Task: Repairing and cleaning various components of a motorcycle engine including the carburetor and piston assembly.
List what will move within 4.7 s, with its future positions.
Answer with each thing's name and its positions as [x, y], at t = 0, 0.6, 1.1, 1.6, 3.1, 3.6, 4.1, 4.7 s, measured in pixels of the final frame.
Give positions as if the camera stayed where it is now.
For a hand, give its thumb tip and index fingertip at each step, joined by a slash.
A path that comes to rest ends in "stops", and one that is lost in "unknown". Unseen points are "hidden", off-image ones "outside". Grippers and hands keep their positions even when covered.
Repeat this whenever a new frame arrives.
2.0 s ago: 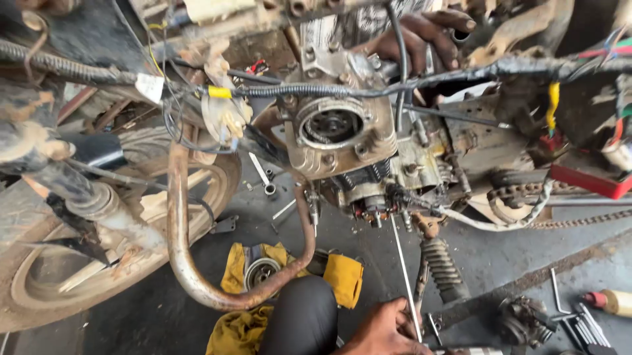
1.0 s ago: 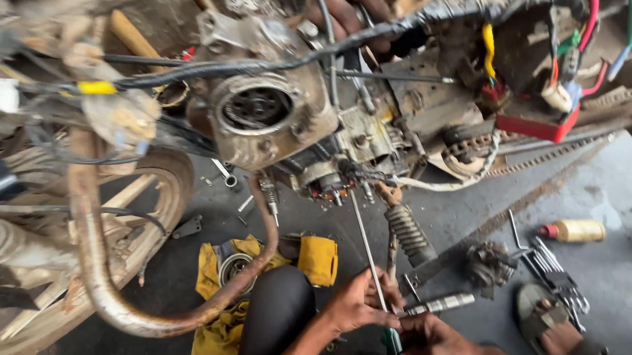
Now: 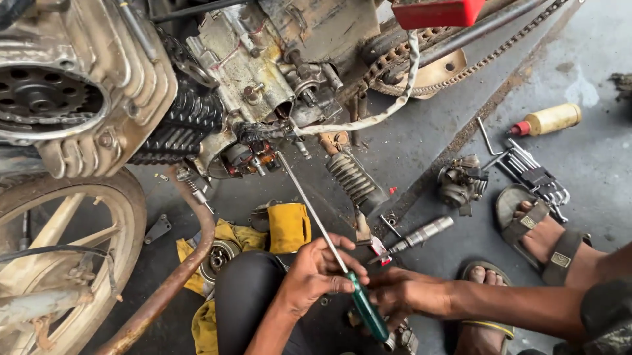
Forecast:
long green-handled screwdriver: [332, 247] [330, 244] [336, 245] [335, 244] [346, 248] [351, 244] [355, 248] [354, 239]
left hand: [352, 286]/[352, 246] [350, 290]/[349, 246] [370, 288]/[358, 243] [367, 286]/[351, 249] [362, 279]/[349, 254] [360, 247]/[357, 245] [315, 192]/[322, 184] [307, 173]/[307, 167]
right hand: [374, 293]/[358, 296] [369, 328]/[370, 320] [375, 333]/[382, 320] [377, 335]/[388, 318] [382, 331]/[388, 312] [372, 319]/[382, 304] [378, 303]/[360, 291] [376, 258]/[364, 276]

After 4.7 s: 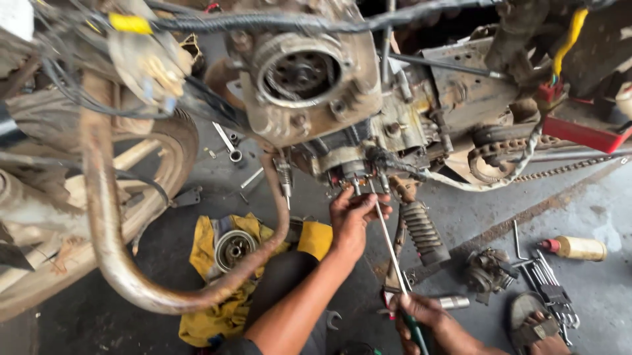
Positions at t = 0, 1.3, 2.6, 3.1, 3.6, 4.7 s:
long green-handled screwdriver: [397, 269] [375, 264] [380, 273] [380, 272] [377, 267] [409, 256]
left hand: [372, 194]/[373, 189] [361, 179]/[357, 175] [362, 191]/[362, 184] [362, 192]/[362, 185] [363, 193]/[364, 187] [408, 279]/[423, 288]
right hand: [411, 294]/[392, 309] [395, 312]/[386, 291] [387, 321]/[393, 289] [394, 303]/[379, 318] [394, 300]/[375, 319] [457, 312]/[450, 296]

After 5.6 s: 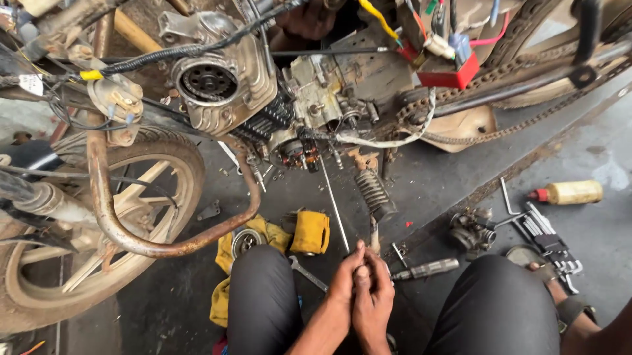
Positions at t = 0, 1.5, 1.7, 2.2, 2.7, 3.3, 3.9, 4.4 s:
long green-handled screwdriver: [343, 233] [337, 232] [338, 222] [346, 213] [352, 203] [351, 215] [356, 235] [357, 223]
left hand: [359, 243]/[370, 258] [363, 251]/[360, 267] [364, 251]/[365, 267] [368, 237]/[370, 246] [368, 218]/[385, 226] [354, 227]/[378, 240] [349, 193]/[354, 191] [348, 188]/[356, 189]
right hand: [360, 265]/[363, 248] [356, 268]/[357, 256] [358, 266]/[355, 254] [370, 248]/[360, 240] [381, 239]/[385, 226] [372, 263]/[385, 241] [369, 257]/[351, 263] [366, 259]/[371, 258]

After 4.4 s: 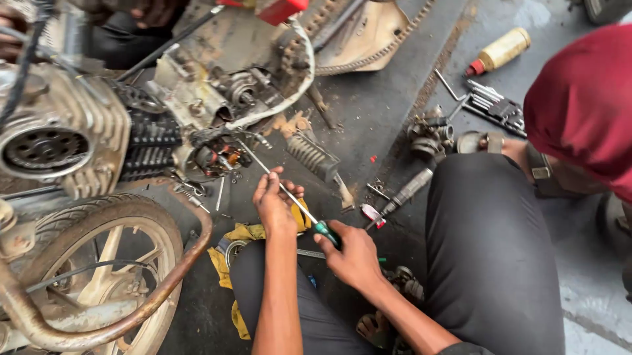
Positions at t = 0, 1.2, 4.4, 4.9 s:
left hand: [273, 172]/[283, 169] [272, 190]/[295, 184] [329, 215]/[335, 217] [268, 175]/[282, 179]
right hand: [319, 236]/[326, 231] [314, 247]/[316, 223] [348, 233]/[342, 215] [325, 246]/[321, 240]

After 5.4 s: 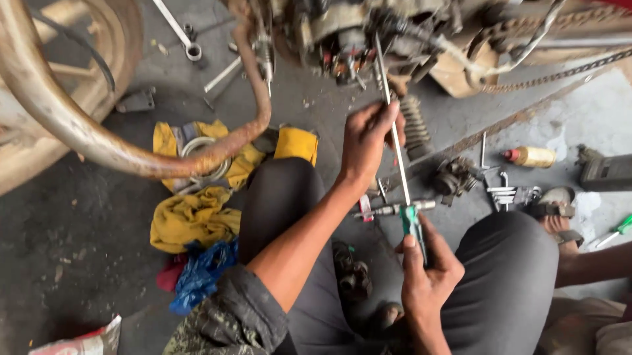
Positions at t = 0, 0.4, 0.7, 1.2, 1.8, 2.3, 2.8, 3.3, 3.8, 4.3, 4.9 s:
long green-handled screwdriver: [400, 161] [401, 158] [402, 151] [401, 152] [416, 160] [406, 155] [407, 166] [412, 158] [407, 157] [370, 163] [369, 167]
left hand: [393, 105]/[400, 128] [391, 100]/[400, 122] [402, 128]/[415, 151] [396, 191]/[410, 219] [420, 196]/[413, 225] [442, 201]/[433, 225] [440, 192]/[434, 211] [392, 104]/[402, 120] [399, 103]/[406, 104] [360, 123]/[372, 124] [356, 114]/[366, 120]
right hand: [410, 237]/[419, 217] [407, 228]/[426, 206] [422, 222]/[425, 204] [451, 242]/[494, 214] [429, 231]/[459, 197] [440, 234]/[432, 212] [451, 218]/[441, 204] [427, 225]/[434, 215] [416, 220]/[397, 223] [386, 236]/[376, 231] [381, 227]/[368, 228]

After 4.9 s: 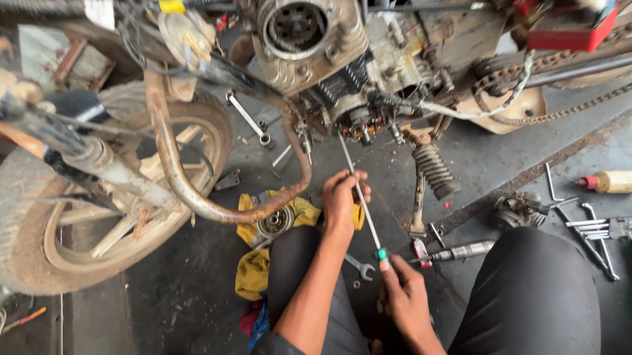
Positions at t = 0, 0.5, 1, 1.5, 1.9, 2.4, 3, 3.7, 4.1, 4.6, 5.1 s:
long green-handled screwdriver: [367, 215] [369, 207] [368, 211] [366, 206] [371, 207] [366, 210] [376, 206] [376, 202] [372, 205] [369, 204] [361, 209]
left hand: [353, 175]/[361, 178] [353, 173]/[364, 173] [354, 172]/[366, 171] [352, 161]/[367, 160] [355, 159]/[365, 155] [354, 152]/[368, 160] [367, 149]/[380, 155] [372, 140]/[381, 145] [353, 145]/[364, 151] stops
right hand: [381, 264]/[373, 266] [379, 259]/[390, 245] [383, 253]/[378, 265] [378, 246]/[369, 258] [391, 229]/[380, 258] [364, 270]/[374, 260] [378, 246]/[373, 257] [381, 234]/[370, 269] [391, 239]/[383, 260] [388, 235]/[383, 262] [377, 232]/[369, 264]

